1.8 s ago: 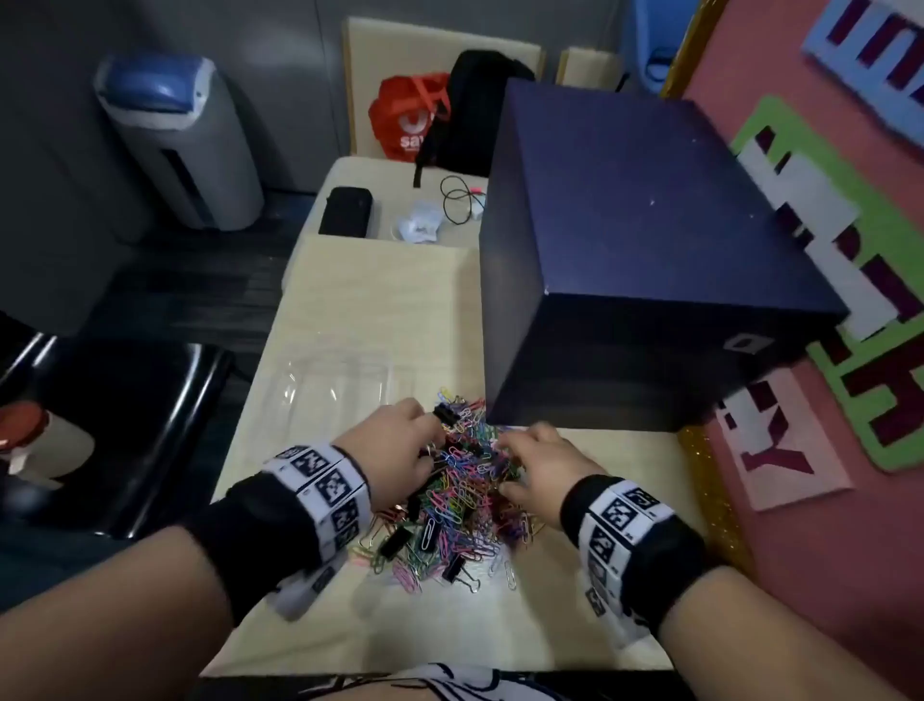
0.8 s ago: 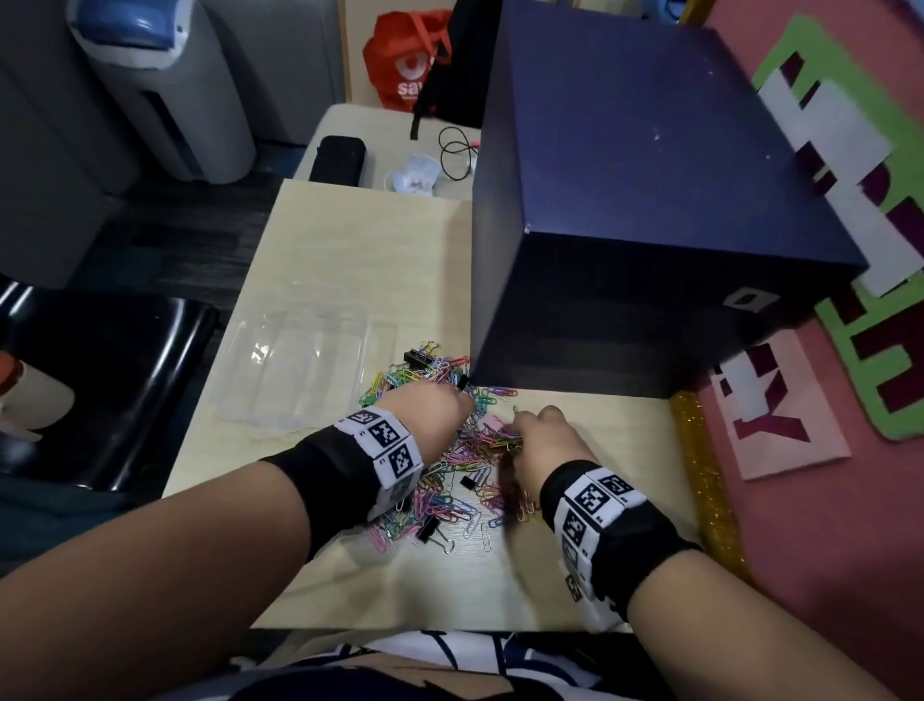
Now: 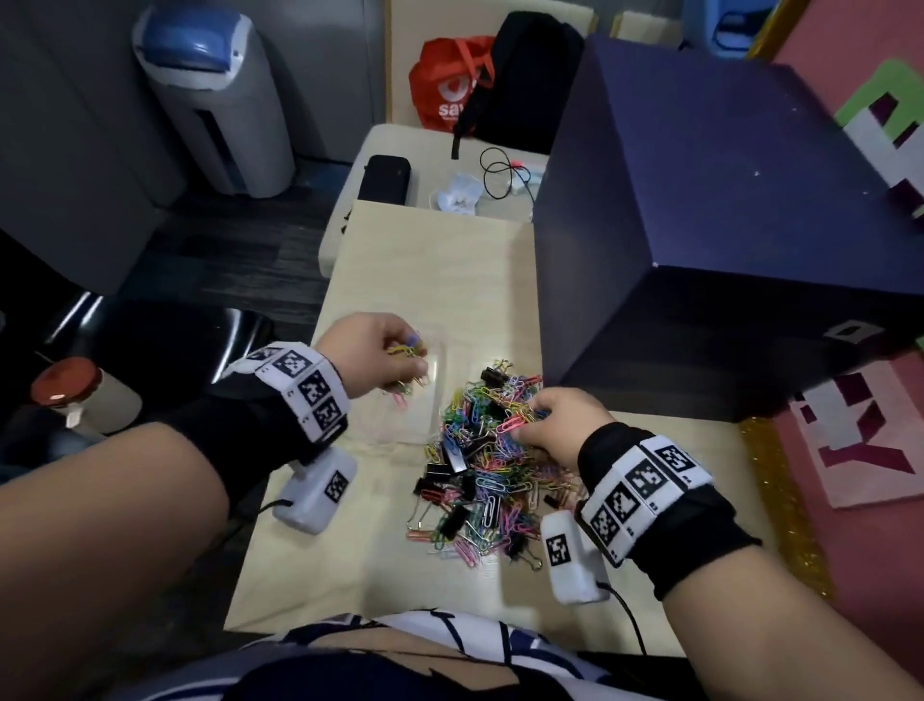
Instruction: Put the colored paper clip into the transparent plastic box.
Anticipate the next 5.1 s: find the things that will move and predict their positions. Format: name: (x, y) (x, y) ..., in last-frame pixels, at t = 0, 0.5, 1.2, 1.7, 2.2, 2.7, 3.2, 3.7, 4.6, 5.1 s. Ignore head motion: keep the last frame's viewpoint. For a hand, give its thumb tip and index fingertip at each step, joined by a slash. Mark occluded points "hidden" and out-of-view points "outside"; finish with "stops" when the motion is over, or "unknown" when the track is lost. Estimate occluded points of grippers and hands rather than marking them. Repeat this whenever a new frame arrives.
transparent plastic box: (393, 395) (380, 388) (380, 406) (378, 397) (335, 367) (370, 370) stops
bunch of colored paper clips: (406, 361) (352, 394) hidden hidden hidden hidden hidden hidden hidden hidden
bunch of colored paper clips: (518, 418) (467, 415) (408, 380) hidden hidden hidden hidden hidden hidden hidden
black binder clip: hidden hidden hidden (339, 405) hidden hidden hidden (435, 388) hidden hidden
left hand: (426, 366)/(417, 351) (345, 356)/(356, 344) (315, 390)/(336, 400) (326, 417)/(328, 403) (364, 395)/(345, 383) (342, 401)/(345, 394) (329, 401)/(333, 394) (427, 386)/(427, 364) (517, 469)/(520, 430) (513, 464)/(514, 438)
right hand: (510, 429)/(524, 403) (460, 425)/(471, 408) (393, 389)/(403, 378) (413, 380)/(416, 366) (456, 403)/(457, 399) (465, 410)/(462, 412) (443, 419)/(443, 422) (428, 399)/(431, 406) (579, 439)/(590, 417) (562, 477)/(539, 444)

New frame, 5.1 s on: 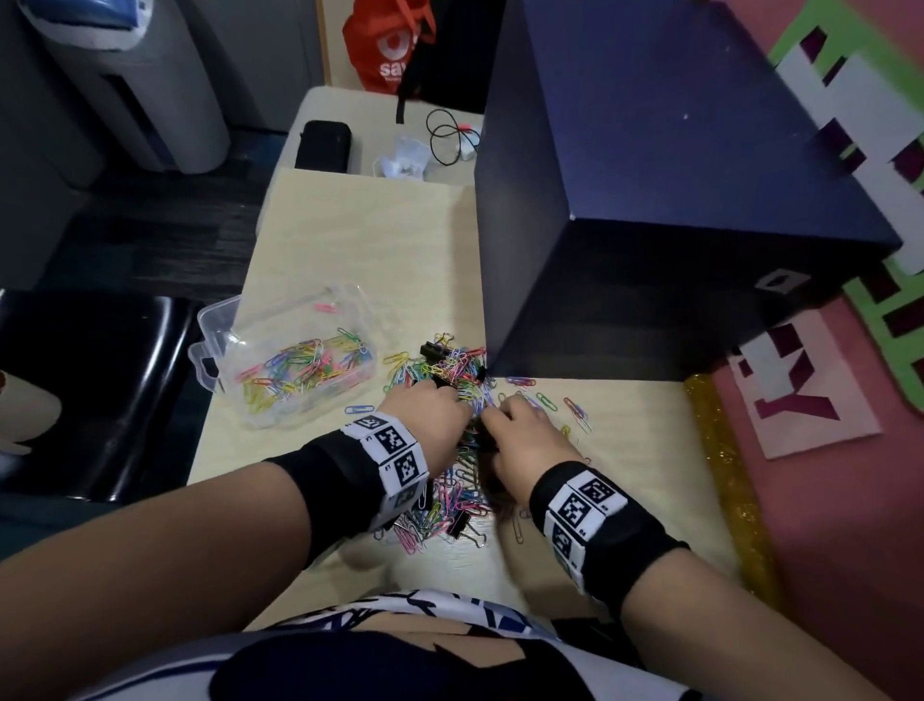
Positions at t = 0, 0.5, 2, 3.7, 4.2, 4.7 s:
transparent plastic box: (294, 356) (294, 356) (299, 354) hidden (315, 387) (320, 401)
bunch of colored paper clips: hidden (480, 399) (407, 370) hidden hidden hidden
left hand: (455, 441)/(457, 413) (473, 417)/(450, 401) (297, 359)/(303, 338) unknown
right hand: (506, 450)/(484, 418) (500, 404)/(499, 402) (394, 372)/(406, 353) (361, 369)/(351, 366) (352, 392)/(369, 341) (325, 449)/(350, 403)

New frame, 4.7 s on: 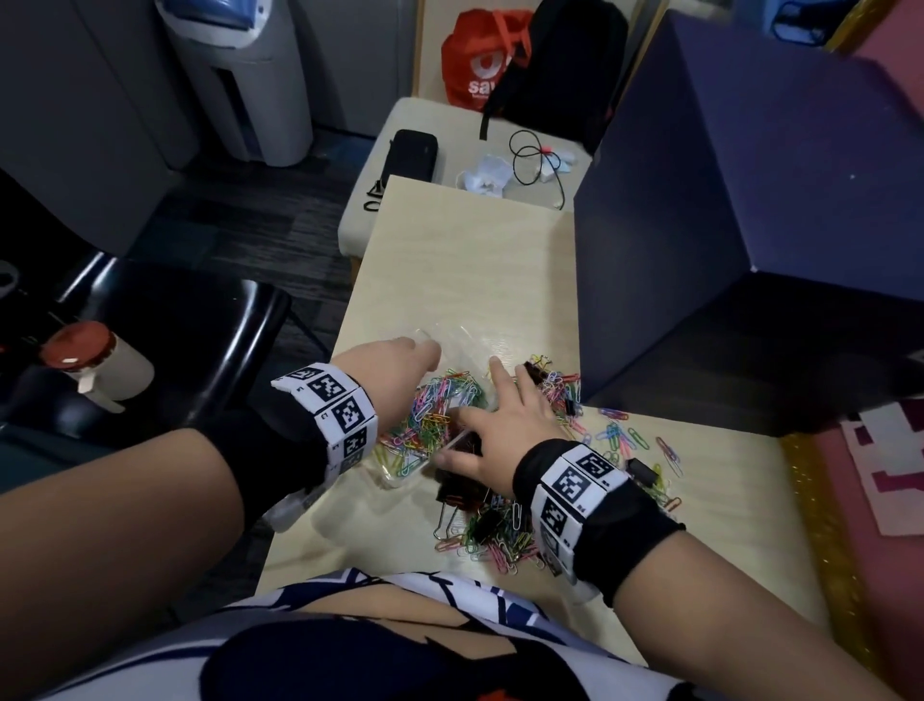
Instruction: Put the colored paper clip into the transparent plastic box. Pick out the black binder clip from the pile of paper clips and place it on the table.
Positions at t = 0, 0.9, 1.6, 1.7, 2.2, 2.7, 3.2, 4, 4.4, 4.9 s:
transparent plastic box: (426, 408) (441, 387) (432, 372) stops
black binder clip: hidden (569, 398) (639, 468) (639, 472) (728, 449) (745, 465) stops
black binder clip: hidden hidden hidden hidden hidden (551, 450) (541, 448) (599, 447) (689, 425) (716, 438)
left hand: (402, 390)/(429, 364) (408, 362)/(424, 339) (511, 523)/(534, 490) (514, 524)/(537, 488) (526, 502)/(526, 488) (546, 447)/(534, 443) (539, 446)/(556, 423) (602, 460)/(605, 437) (609, 490)/(614, 452) (562, 541)/(565, 522)
right hand: (434, 457)/(451, 413) (559, 398)/(565, 380) (635, 467)/(630, 456) (632, 474)/(631, 460) (712, 441)/(721, 430) (633, 474)/(618, 452) (594, 510)/(581, 485) (617, 471)/(604, 447) (684, 441)/(679, 438) (672, 499)/(664, 466)

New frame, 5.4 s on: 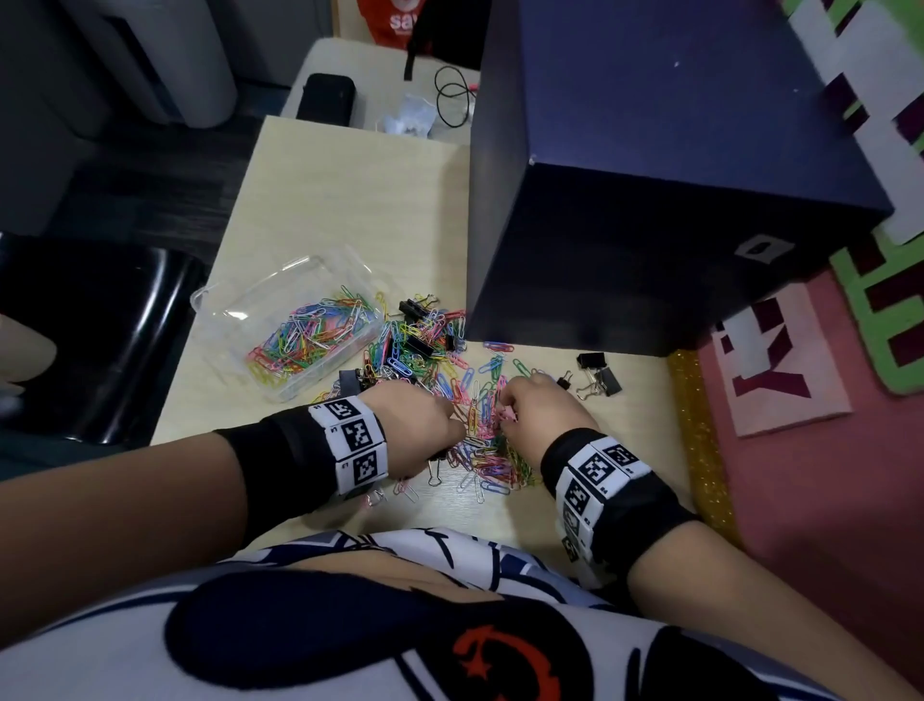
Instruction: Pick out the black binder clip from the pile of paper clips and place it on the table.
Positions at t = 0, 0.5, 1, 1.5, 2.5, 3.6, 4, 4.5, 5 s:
small black binder clip: hidden hidden (449, 433) (459, 392) (496, 363) (512, 399) (564, 382) (566, 366) (566, 366)
left hand: (423, 449)/(443, 429) (429, 428)/(437, 423) (450, 436)/(438, 425) (472, 392)/(461, 377) (499, 372)/(505, 349) (491, 360)/(487, 365) (478, 384)/(477, 372) (479, 410)/(504, 397) (482, 391)/(487, 387)
right hand: (507, 416)/(502, 401) (516, 386)/(533, 387) (544, 388)/(535, 380) (539, 390)/(528, 380) (509, 369)/(512, 363) (533, 381)/(517, 386) (581, 365)/(572, 358) (507, 413)/(503, 396) (509, 419)/(508, 396)

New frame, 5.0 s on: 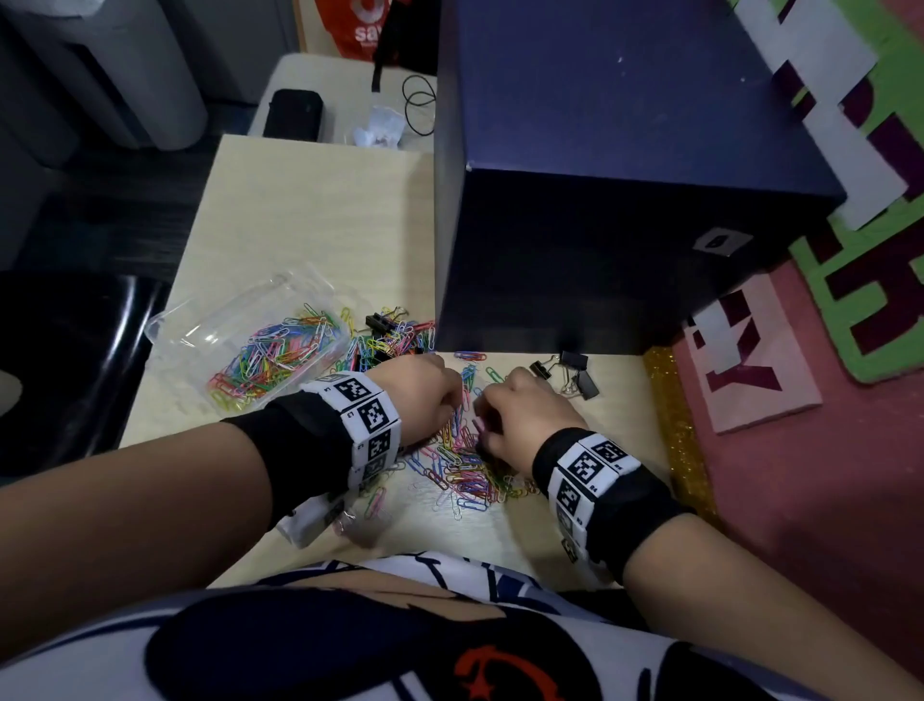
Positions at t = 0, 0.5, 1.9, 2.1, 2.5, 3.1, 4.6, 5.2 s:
bunch of colored paper clips: hidden hidden (464, 460) (464, 460) (451, 460) (432, 454) (246, 359) hidden
small pink binder clip: hidden (479, 378) (557, 376) stops
left hand: (453, 403)/(459, 398) (476, 373)/(467, 372) (431, 439)/(445, 413) (426, 447)/(426, 416) (374, 486)/(389, 420) (389, 493)/(409, 419) (203, 354)/(234, 333) (318, 375)/(335, 350)
right hand: (483, 430)/(482, 406) (482, 384)/(479, 373) (501, 429)/(465, 407) (537, 438)/(501, 398) (503, 512)/(530, 425) (436, 491)/(446, 402) (259, 324)/(293, 304) (446, 396)/(470, 387)

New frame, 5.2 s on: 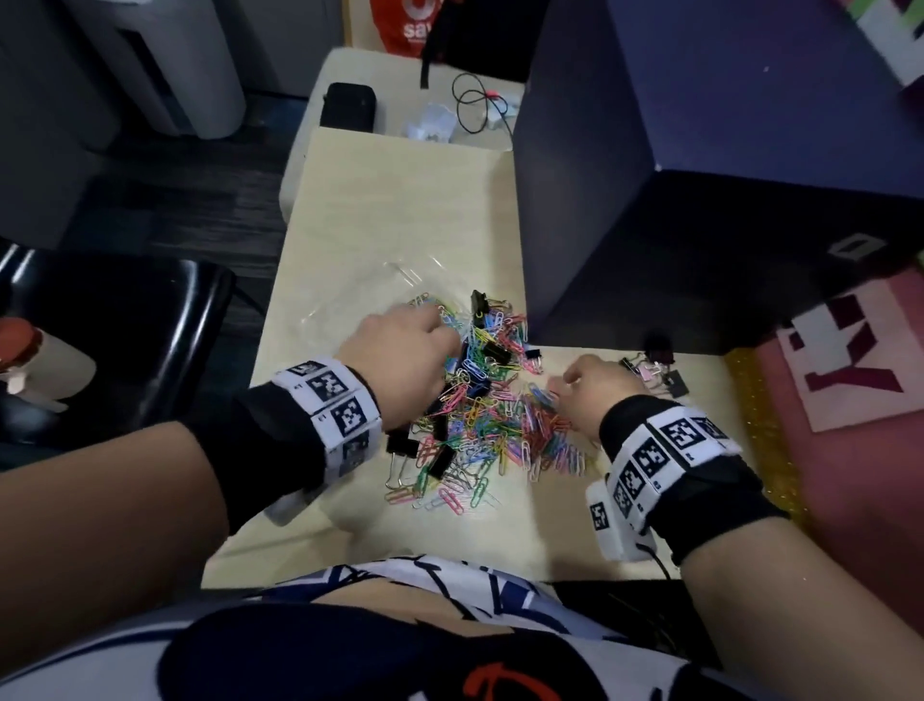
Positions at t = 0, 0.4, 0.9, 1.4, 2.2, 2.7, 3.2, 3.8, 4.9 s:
bunch of colored paper clips: hidden (542, 425) (523, 422) (534, 406) (377, 326) hidden hidden hidden hidden
left hand: (443, 363)/(453, 339) (486, 451)/(505, 398) (476, 418)/(495, 403) (519, 401)/(517, 391) (377, 330)/(379, 318) (421, 370)/(429, 353) (417, 410)/(446, 388) (429, 395)/(453, 385) (548, 432)/(558, 408)
right hand: (551, 388)/(569, 381) (554, 478)/(575, 412) (551, 429)/(535, 411) (559, 402)/(546, 388) (460, 333)/(464, 337) (479, 402)/(473, 371) (557, 402)/(553, 382) (554, 381)/(542, 375) (635, 442)/(614, 405)

